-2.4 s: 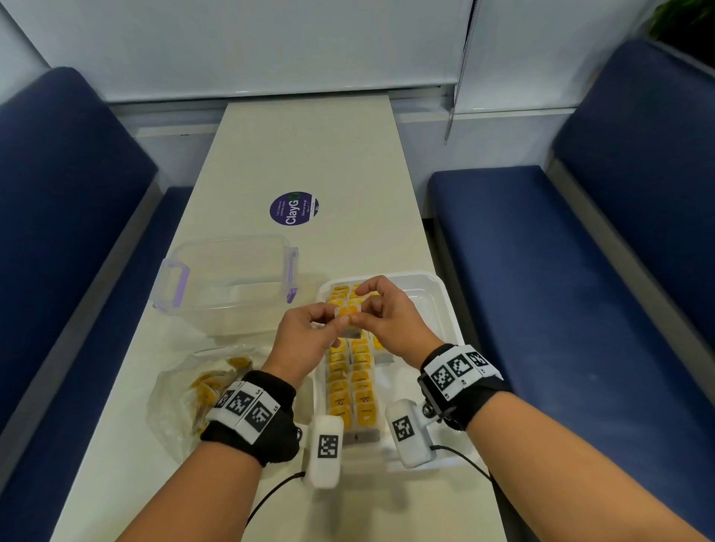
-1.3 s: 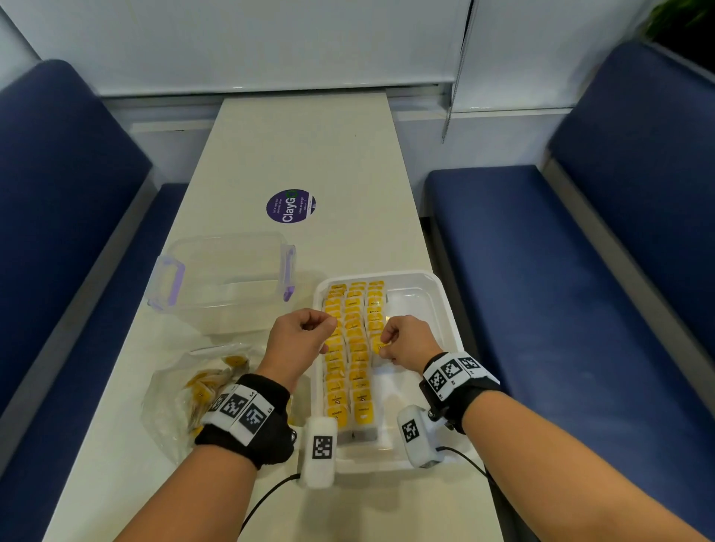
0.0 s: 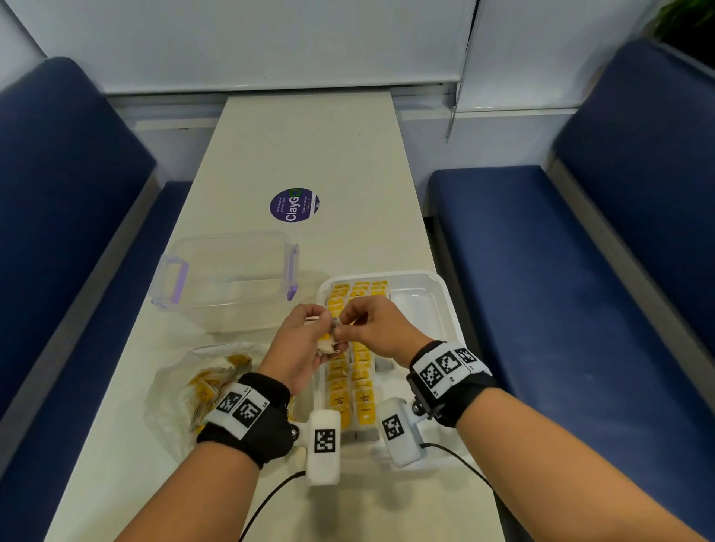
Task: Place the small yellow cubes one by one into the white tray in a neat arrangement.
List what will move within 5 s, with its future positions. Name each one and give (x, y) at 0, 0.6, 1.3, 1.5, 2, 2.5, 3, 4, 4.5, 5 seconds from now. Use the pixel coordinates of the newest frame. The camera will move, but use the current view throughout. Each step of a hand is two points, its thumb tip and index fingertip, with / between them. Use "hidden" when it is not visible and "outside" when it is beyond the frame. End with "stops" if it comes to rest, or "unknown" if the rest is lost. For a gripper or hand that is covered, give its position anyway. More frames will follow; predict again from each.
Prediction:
small packet with yellow label: (328, 339) (349, 329) (347, 326) (349, 322) (351, 326) (381, 357) stops
left hand: (331, 314)/(331, 314) (343, 324)/(340, 323) (340, 317)/(343, 326) (350, 326)/(354, 326) (342, 313)/(340, 317) (334, 326)/(335, 322) (332, 326)/(333, 322) (341, 309)/(338, 306) (343, 312)/(346, 319) (345, 316)/(343, 322)
right hand: (331, 331)/(340, 327) (348, 319)/(343, 306) (351, 320)/(355, 318) (348, 313)/(356, 312) (352, 324)/(358, 318) (387, 369)/(387, 358) (379, 370)/(386, 358) (341, 305)/(356, 313) (345, 315)/(351, 301) (348, 325)/(345, 300)

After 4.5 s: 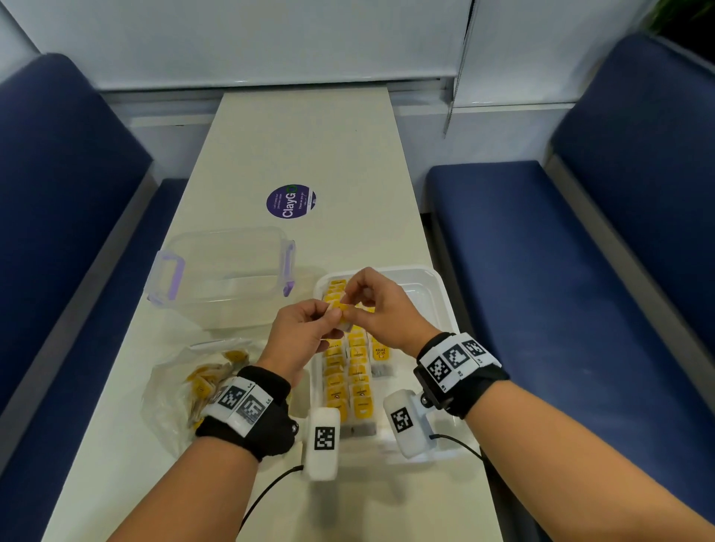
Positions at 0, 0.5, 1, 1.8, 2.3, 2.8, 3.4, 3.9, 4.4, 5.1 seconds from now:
small packet with yellow label: (341, 314) (340, 309) (349, 314) (350, 318) (377, 348) (380, 365) stops
clear plastic bag of packets: (200, 390) (200, 390) (200, 390) (200, 390) (200, 390) (200, 390) (200, 390) (200, 390) (173, 438) (190, 425)
handful of yellow-label packets: hidden hidden hidden hidden hidden hidden hidden (210, 389) (198, 395) (195, 396)
left hand: (339, 307)/(343, 315) (341, 311)/(339, 317) (343, 312)/(344, 307) (342, 302)/(351, 313) (341, 330)/(334, 326) (337, 336)/(327, 327) (333, 331)/(325, 324) (187, 362)/(147, 344) (171, 369)/(184, 375) (171, 361)/(180, 372)
right hand: (341, 310)/(348, 296) (344, 320)/(341, 295) (346, 312)/(345, 289) (349, 314)/(360, 311) (380, 350)/(383, 342) (380, 374)/(384, 361) (382, 366)/(387, 361) (245, 375)/(236, 371) (205, 433)/(205, 372) (199, 407)/(204, 394)

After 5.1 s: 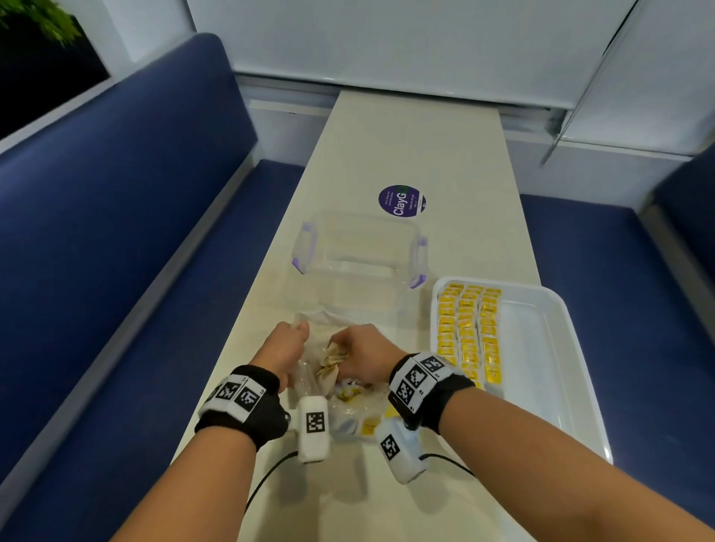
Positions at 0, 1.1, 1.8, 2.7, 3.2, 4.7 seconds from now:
clear plastic bag of packets: (341, 386) (335, 361) stops
handful of yellow-label packets: (332, 361) (435, 335) (467, 317) (495, 350) (491, 352) (473, 347)
small packet with yellow label: hidden hidden (521, 334) (552, 329) (545, 330) (518, 381)
left hand: (304, 324)/(305, 336) (454, 291)/(461, 297) (476, 286)/(467, 291) (510, 330)/(505, 327) (513, 326)/(507, 325) (488, 320)/(481, 322)
right hand: (330, 372)/(332, 361) (436, 318)/(436, 309) (476, 340)/(496, 334) (508, 340)/(529, 325) (512, 318)/(530, 309) (494, 394)/(503, 385)

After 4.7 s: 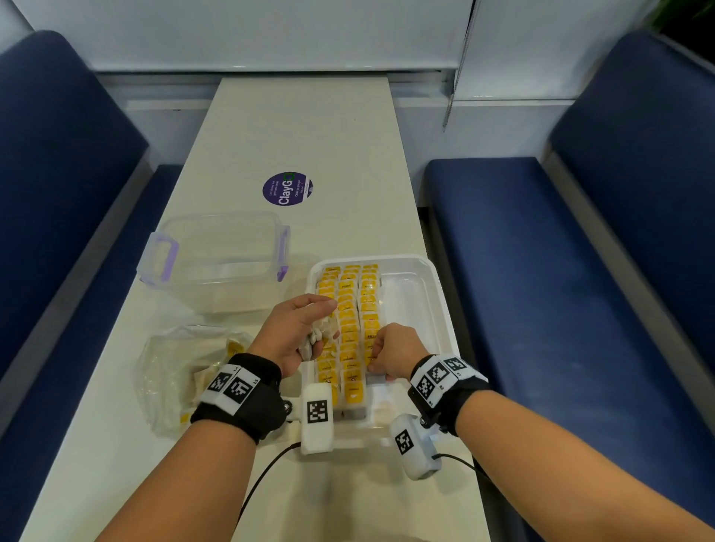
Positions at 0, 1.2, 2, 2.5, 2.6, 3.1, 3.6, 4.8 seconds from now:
handful of yellow-label packets: (320, 333) (318, 329) (317, 332) (324, 336) (325, 335) (323, 345) (327, 350) (325, 341)
small packet with yellow label: hidden hidden (338, 298) (348, 311) (348, 306) (361, 328) (351, 329) (373, 365)
left hand: (338, 302)/(334, 305) (323, 286)/(331, 302) (324, 295)/(330, 301) (344, 301)/(354, 298) (342, 299)/(351, 300) (354, 313)/(351, 312) (350, 321)/(353, 324) (352, 314)/(349, 312)
right hand: (370, 370)/(375, 360) (350, 311)/(357, 307) (346, 296)/(358, 296) (340, 292)/(347, 306) (345, 298)/(348, 303) (361, 334)/(363, 300) (356, 331)/(368, 325) (375, 378)/(375, 367)

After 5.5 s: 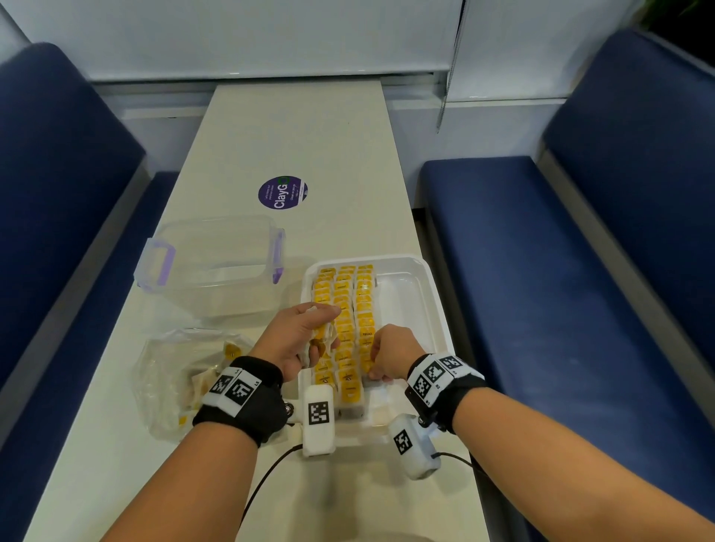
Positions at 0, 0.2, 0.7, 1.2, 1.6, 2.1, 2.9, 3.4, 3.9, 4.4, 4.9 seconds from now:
handful of yellow-label packets: (318, 341) (319, 339) (319, 345) (326, 347) (324, 346) (310, 328) (326, 326) (317, 330) (313, 332) stops
small packet with yellow label: hidden hidden (327, 321) (337, 315) (344, 296) (351, 315) (350, 317) (371, 367) (371, 376) stops
left hand: (341, 307)/(336, 312) (328, 291)/(334, 312) (318, 280)/(343, 312) (335, 288)/(352, 315) (358, 324)/(350, 323) (336, 310)/(328, 305) (347, 306)/(341, 312) (334, 317)/(335, 310) (330, 319)/(331, 314) (325, 315)/(326, 314) (315, 282)/(336, 305)
right hand: (368, 376)/(375, 362) (351, 340)/(364, 335) (331, 321)/(344, 323) (333, 297)/(345, 302) (350, 289)/(362, 291) (353, 308)/(365, 295) (353, 319)/(360, 315) (376, 369)/(377, 361) (375, 385)/(377, 377) (368, 384)/(376, 372) (316, 314)/(323, 311)

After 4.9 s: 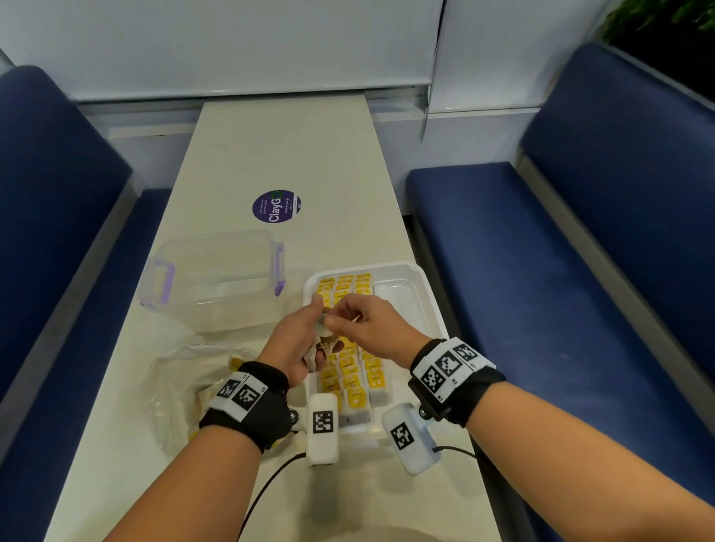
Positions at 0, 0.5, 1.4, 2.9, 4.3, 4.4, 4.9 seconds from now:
small packet with yellow label: (326, 322) (345, 313) (349, 315) (364, 327) (381, 393) stops
left hand: (319, 293)/(339, 313) (325, 293)/(338, 310) (352, 317)/(344, 328) (356, 329)/(351, 331) (332, 301)/(343, 317) (331, 295)/(346, 314) (337, 290)/(355, 314)
right hand: (323, 323)/(329, 320) (343, 302)/(350, 305) (352, 317)/(357, 301) (366, 322)/(379, 313) (352, 349)/(357, 334) (347, 340)/(342, 314) (350, 316)/(352, 319)

